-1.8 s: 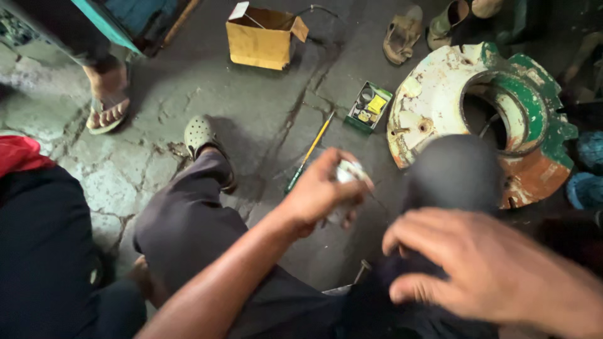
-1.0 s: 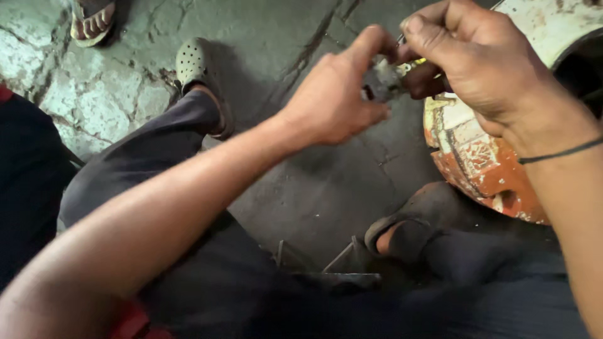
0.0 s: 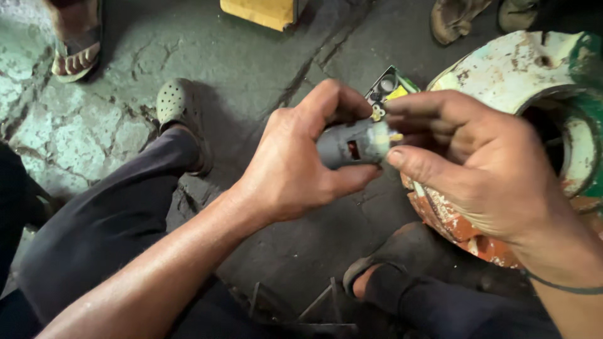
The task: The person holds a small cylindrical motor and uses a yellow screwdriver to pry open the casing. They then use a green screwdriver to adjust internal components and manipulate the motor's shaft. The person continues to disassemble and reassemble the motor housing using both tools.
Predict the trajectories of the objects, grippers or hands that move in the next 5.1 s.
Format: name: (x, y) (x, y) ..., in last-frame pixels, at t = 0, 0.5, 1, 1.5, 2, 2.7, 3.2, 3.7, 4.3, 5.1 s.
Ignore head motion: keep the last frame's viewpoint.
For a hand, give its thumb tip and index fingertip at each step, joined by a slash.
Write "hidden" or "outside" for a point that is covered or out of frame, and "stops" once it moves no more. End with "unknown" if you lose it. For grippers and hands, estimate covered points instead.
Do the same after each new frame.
small silver cylindrical motor: (351, 145) (349, 151) (351, 153) (349, 151) (347, 171) (332, 148) (281, 130) (254, 130) (282, 144) (300, 150)
screwdriver with green handle and yellow shaft: (294, 189) (294, 189) (294, 189) (294, 189) (294, 189) (294, 189) (294, 189) (294, 189) (498, 90) (567, 212)
round motor end cap with white plastic brush holder: (383, 139) (391, 139) (388, 133) (384, 133) (374, 133) (347, 117) (297, 78) (266, 78) (301, 105) (330, 107)
left hand: (376, 170)/(361, 115) (369, 170)/(373, 134) (369, 181)/(376, 108) (370, 181)/(385, 106) (347, 155)/(374, 122) (338, 135)/(341, 109) (258, 70)/(284, 72) (228, 69)/(259, 77) (266, 89)/(300, 94) (307, 92)/(318, 91)
right hand: (399, 156)/(394, 111) (406, 155)/(394, 120) (416, 150)/(399, 116) (399, 158)/(402, 121) (392, 152)/(392, 120) (384, 158)/(376, 138) (320, 212)/(319, 205) (309, 221)/(307, 218) (416, 125)/(408, 128) (598, 262)/(570, 203)

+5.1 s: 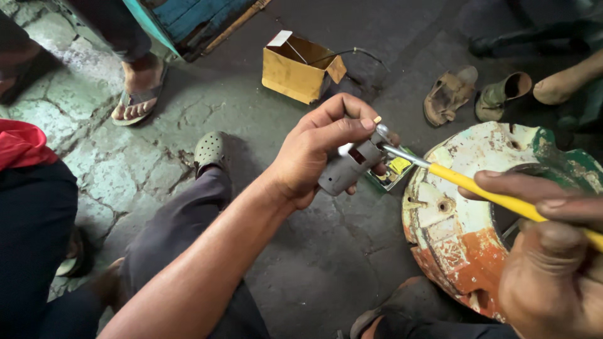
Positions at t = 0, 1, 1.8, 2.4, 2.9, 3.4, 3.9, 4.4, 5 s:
small silver cylindrical motor: (351, 162) (359, 172) (358, 177) (346, 155) (352, 162) (352, 173) (351, 167) stops
screwdriver with green handle and yellow shaft: (537, 213) (546, 252) (574, 232) (566, 219) (563, 217) (573, 232) (545, 256) (523, 267) (511, 262)
round motor end cap with white plastic brush holder: (379, 135) (384, 148) (382, 150) (360, 125) (366, 131) (373, 142) (368, 137) (364, 136) (360, 136)
left hand: (365, 121)/(371, 122) (381, 128)/(375, 134) (370, 128)/(377, 136) (343, 117)/(359, 129) (346, 115)/(373, 141) (355, 118)/(398, 150) (353, 119)/(387, 148) (348, 125)/(380, 151) (348, 122)/(366, 145)
right hand: (555, 243)/(541, 215) (483, 217)/(505, 198) (593, 249)/(567, 226) (584, 216)/(549, 203) (543, 192)/(528, 182) (569, 233)/(541, 214) (536, 253)/(526, 230) (486, 238)/(499, 216) (448, 228)/(465, 202)

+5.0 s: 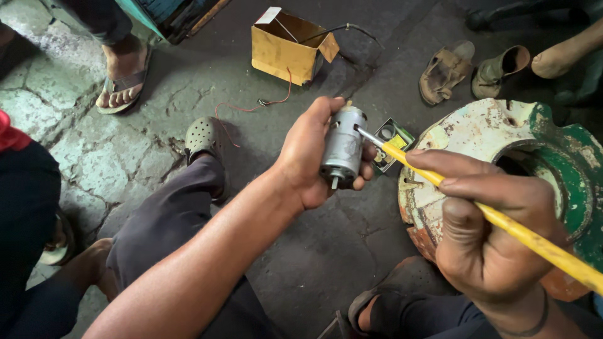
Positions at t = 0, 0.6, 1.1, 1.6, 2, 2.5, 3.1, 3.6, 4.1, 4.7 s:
small silver cylindrical motor: (343, 146) (344, 141) (339, 149) (338, 160) (336, 169) (343, 164) (345, 158) (346, 153) stops
screwdriver with green handle and yellow shaft: (514, 229) (492, 252) (548, 175) (564, 201) (558, 210) (567, 171) (549, 198) (532, 215) (540, 217) (543, 220)
round motor end cap with white plastic brush holder: (351, 113) (349, 109) (356, 114) (359, 128) (357, 134) (363, 130) (361, 122) (366, 118) (365, 121) (365, 113)
left hand: (338, 98)/(359, 122) (335, 97)/(356, 120) (337, 95)/(375, 116) (340, 103)/(386, 132) (343, 105)/(394, 150) (349, 107)/(389, 126) (341, 101)/(384, 117) (343, 87)/(383, 114) (350, 102)/(390, 126) (347, 92)/(381, 117)
right hand: (444, 201)/(461, 174) (413, 186)/(423, 176) (582, 193)/(546, 183) outside/(562, 205) outside/(561, 210) outside/(570, 199) (574, 238)/(541, 211) (562, 239)/(535, 220) (527, 224)/(513, 215) (537, 212)/(511, 189)

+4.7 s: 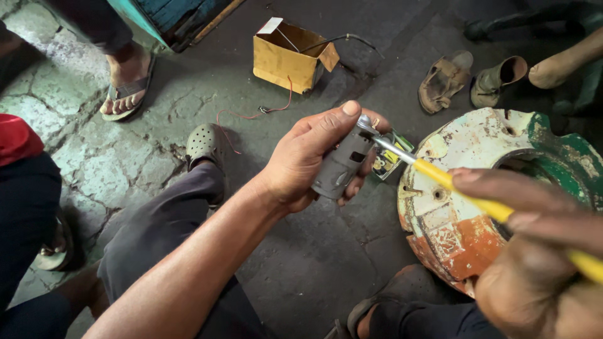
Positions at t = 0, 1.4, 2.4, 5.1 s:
small silver cylindrical motor: (343, 162) (368, 178) (374, 197) hidden
screwdriver with green handle and yellow shaft: (542, 235) (477, 129) (421, 146) hidden
round motor end cap with white plastic brush holder: (366, 124) (388, 172) (390, 197) hidden
left hand: (348, 104)/(382, 128) (395, 203)/(378, 153) (406, 234)/(389, 152) outside
right hand: (535, 226)/(510, 203) (439, 169)/(430, 159) (407, 202)/(397, 182) (579, 222)/(561, 247)

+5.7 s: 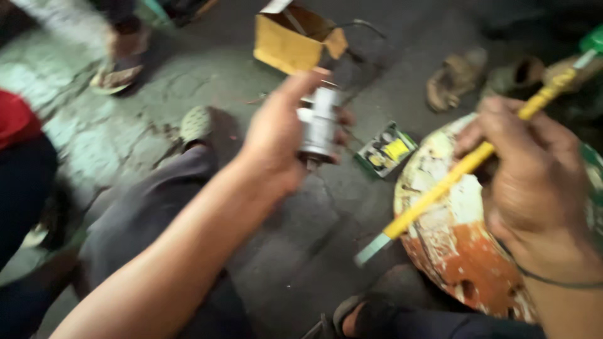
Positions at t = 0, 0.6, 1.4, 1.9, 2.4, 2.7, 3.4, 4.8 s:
small silver cylindrical motor: (318, 122) (240, 90) (348, 192) (356, 188) (345, 197) (346, 202) (346, 190) (352, 183)
screwdriver with green handle and yellow shaft: (499, 141) (454, 132) (440, 184) (442, 190) (469, 166) (445, 166) (438, 176) (423, 178)
round motor end cap with white plastic brush holder: hidden hidden (374, 176) (386, 185) (417, 163) (401, 166) (391, 173) (380, 167)
left hand: (318, 73)/(334, 92) (217, 37)/(242, 51) (361, 180)/(369, 162) (376, 205)/(383, 176) (367, 169)/(373, 175) (383, 174)/(370, 186) (381, 185)/(366, 181) (373, 176)/(354, 174)
right hand: (501, 101)/(478, 135) (442, 110)/(418, 125) (384, 207)/(375, 157) (394, 220)/(382, 167) (445, 168)/(402, 146) (429, 160)/(390, 155) (403, 175)/(386, 170) (388, 172)/(374, 159)

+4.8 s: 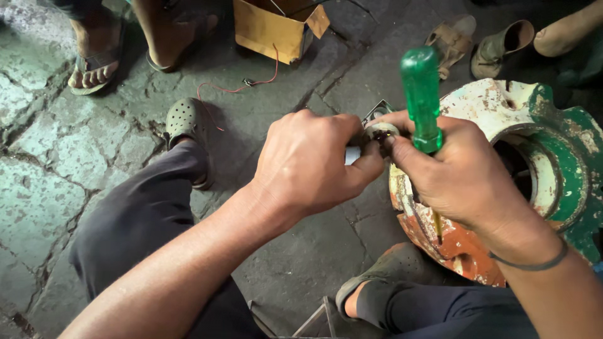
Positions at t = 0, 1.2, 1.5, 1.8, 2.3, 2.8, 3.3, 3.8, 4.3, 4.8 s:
small silver cylindrical motor: (351, 155) (343, 122) (332, 143) (342, 164) (344, 168) (358, 164) (357, 168) (358, 173) (364, 166) (343, 139)
screwdriver with green handle and yellow shaft: (429, 149) (445, 136) (451, 132) (436, 139) (435, 142) (420, 142) (429, 142) (420, 140) (420, 141) (412, 144)
round motor end cap with white plastic brush holder: (382, 137) (380, 124) (387, 119) (374, 126) (376, 128) (378, 135) (381, 125) (376, 123) (372, 125) (366, 122)
left hand: (374, 147)/(353, 145) (343, 122)/(331, 99) (347, 121)/(341, 112) (373, 126)/(355, 137) (358, 131)/(364, 142) (368, 136)/(362, 140) (373, 133)/(368, 128) (378, 134)/(366, 148) (370, 130)/(363, 147) (364, 127)/(355, 116)
right hand: (390, 143)/(375, 129) (401, 128)/(383, 118) (409, 118)/(395, 110) (392, 129)/(382, 117) (387, 134)/(379, 121) (377, 150)/(380, 124) (394, 133)/(384, 116) (390, 133)/(391, 117) (385, 131)/(383, 115) (384, 129)/(392, 115)

